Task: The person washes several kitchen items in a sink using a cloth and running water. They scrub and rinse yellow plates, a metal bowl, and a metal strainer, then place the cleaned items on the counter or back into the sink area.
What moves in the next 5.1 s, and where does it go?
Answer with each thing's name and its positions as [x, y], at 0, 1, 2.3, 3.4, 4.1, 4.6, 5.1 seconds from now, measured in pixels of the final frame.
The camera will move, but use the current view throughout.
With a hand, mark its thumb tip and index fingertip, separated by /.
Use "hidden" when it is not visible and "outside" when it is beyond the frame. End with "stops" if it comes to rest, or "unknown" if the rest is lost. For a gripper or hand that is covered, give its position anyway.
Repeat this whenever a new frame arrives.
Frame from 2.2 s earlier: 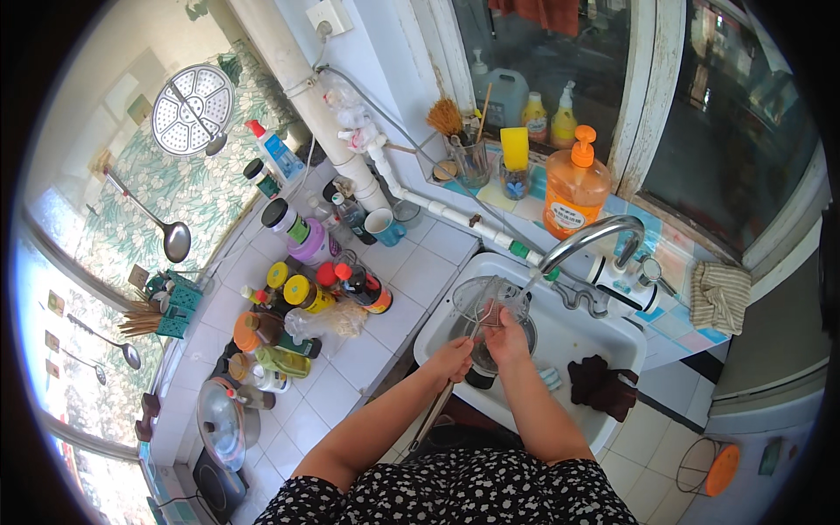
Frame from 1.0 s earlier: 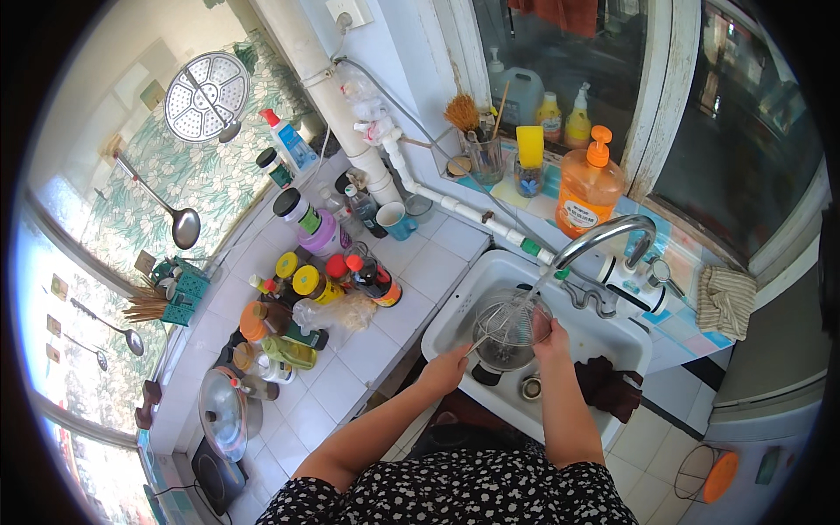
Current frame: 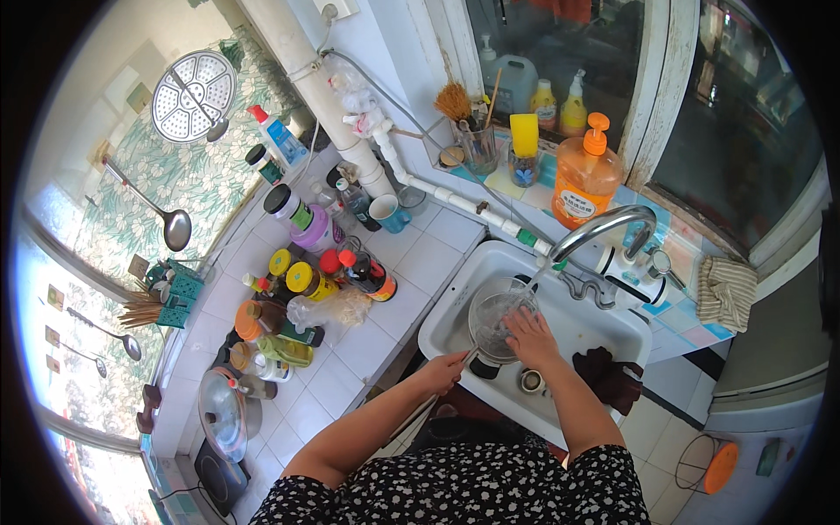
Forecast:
long-handled wire mesh strainer: [500, 315] [504, 302] [505, 295] [520, 296] [515, 291] stops
left hand: [463, 366]/[472, 351] [458, 358]/[463, 340] [459, 356]/[464, 334] [475, 351]/[480, 327] [471, 350]/[475, 324] stops
right hand: [508, 336]/[509, 313] [533, 301]/[532, 295] [524, 303]/[524, 292] [531, 305]/[531, 297] [530, 307]/[530, 293] [519, 306]/[519, 291] [517, 297]/[518, 290]

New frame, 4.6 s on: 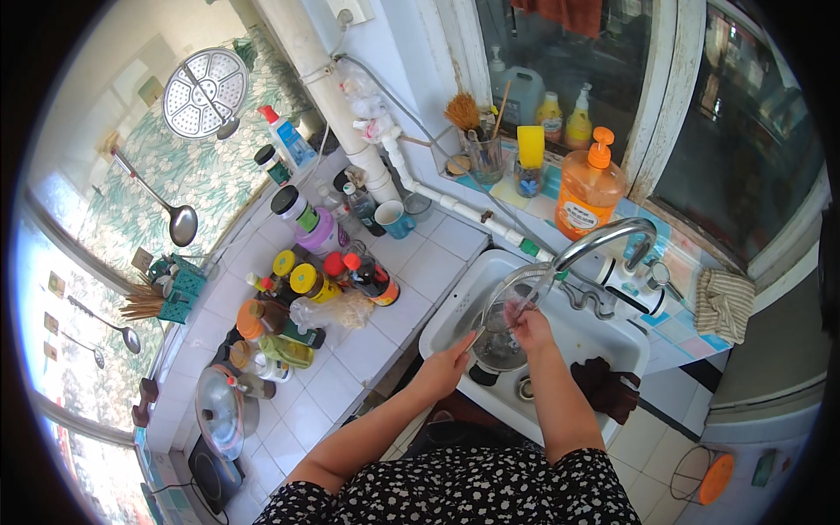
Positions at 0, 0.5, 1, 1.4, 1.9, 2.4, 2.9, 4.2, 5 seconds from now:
long-handled wire mesh strainer: [513, 299] [513, 300] [517, 300] [516, 296] [513, 296] [516, 297] [516, 297] [518, 299] [505, 329]
left hand: [468, 358]/[472, 334] [468, 356]/[472, 331] [471, 358]/[476, 333] [471, 356]/[475, 331] [468, 358]/[471, 331] [471, 360]/[475, 335] [472, 360]/[475, 334] [474, 361]/[478, 336] [456, 372]/[463, 351]
right hand: [519, 314]/[519, 300] [517, 306]/[518, 299] [519, 305]/[521, 298] [523, 296]/[524, 295] [517, 303]/[522, 297] [517, 301]/[523, 301] [521, 301]/[522, 298] [515, 308]/[517, 306] [547, 299]/[543, 313]

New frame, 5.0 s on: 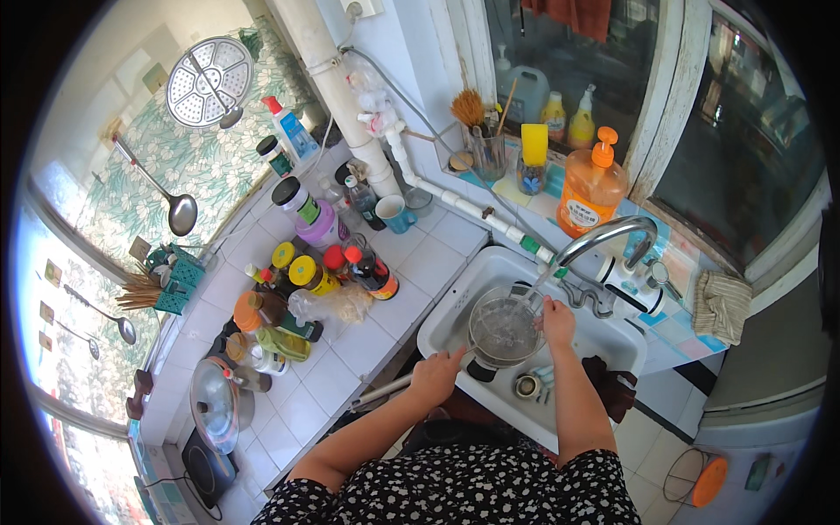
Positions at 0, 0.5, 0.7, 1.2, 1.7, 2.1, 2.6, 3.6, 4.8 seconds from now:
long-handled wire mesh strainer: [505, 324] [490, 322] [493, 316] [498, 316] [494, 320] [489, 331] [499, 332] [500, 323] [514, 315]
green and white striped dishcloth: [546, 383] [546, 383] [546, 383] [546, 383] [546, 383] [546, 383] [546, 383] [547, 319] [542, 292]
left hand: [455, 367]/[463, 346] [452, 359]/[457, 348] [460, 358]/[466, 351] [467, 357]/[471, 352] [465, 360]/[469, 354] [462, 364]/[466, 359] [467, 361]/[468, 361] [464, 356]/[464, 352] [487, 345]/[487, 342]
right hand: [547, 297]/[542, 311] [631, 300]/[643, 283] [669, 291]/[675, 281] [663, 291]/[666, 297] [660, 294]/[666, 293] [642, 316]/[669, 289] [596, 347]/[609, 324] [542, 333]/[551, 329] [536, 282]/[542, 276]

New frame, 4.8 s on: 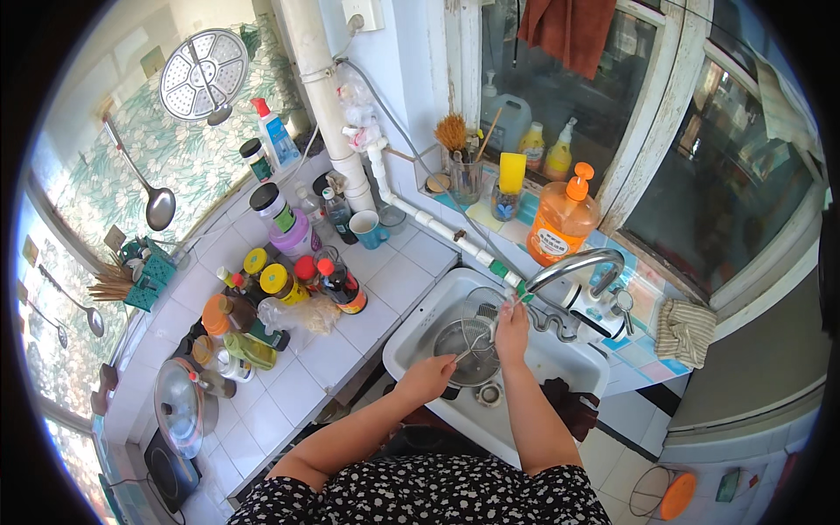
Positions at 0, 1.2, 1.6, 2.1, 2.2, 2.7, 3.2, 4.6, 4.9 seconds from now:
long-handled wire mesh strainer: [479, 336] [487, 291] [479, 295] [487, 319] [491, 320] [486, 331] [486, 338] [470, 326] [458, 329]
green and white striped dishcloth: [507, 315] [509, 319] [522, 335] [505, 299] [519, 306] [512, 307] [527, 323] [493, 318] [464, 319]
left hand: [452, 364]/[452, 361] [464, 347]/[468, 342] [446, 338]/[450, 333] [456, 353]/[455, 347] [457, 355]/[454, 348] [451, 356]/[448, 349] [446, 364]/[444, 357] [444, 360]/[441, 353] [435, 361]/[434, 356]
right hand: [501, 305]/[507, 299] [534, 308]/[513, 298] [531, 321]/[519, 328] [491, 313]/[505, 295] [511, 299]/[515, 292] [504, 304]/[505, 295] [535, 320]/[541, 315] [480, 315]/[487, 301] [452, 320]/[462, 305]

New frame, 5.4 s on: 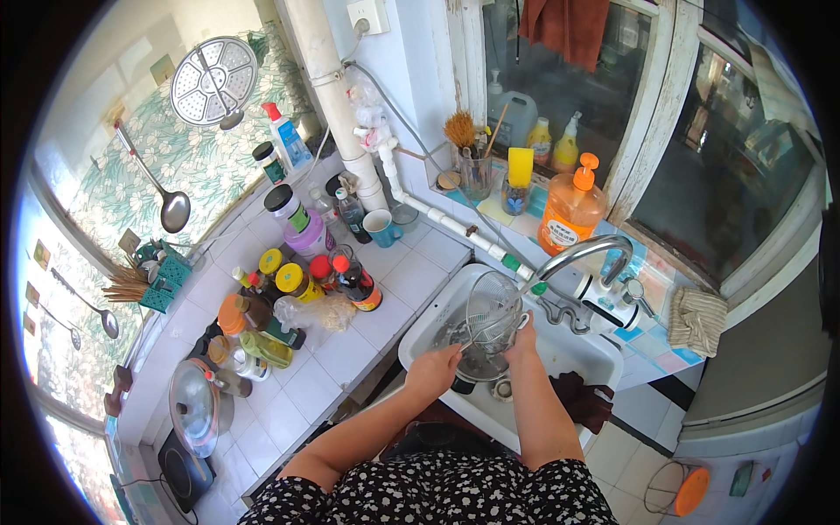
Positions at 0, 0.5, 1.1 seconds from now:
green and white striped dishcloth: [512, 327] [510, 329] [486, 343]
left hand: [461, 355]/[459, 347] [458, 340]/[459, 326] [460, 362]/[466, 347]
right hand: [529, 310]/[508, 311] [529, 312]/[519, 313] [489, 343]/[482, 331]

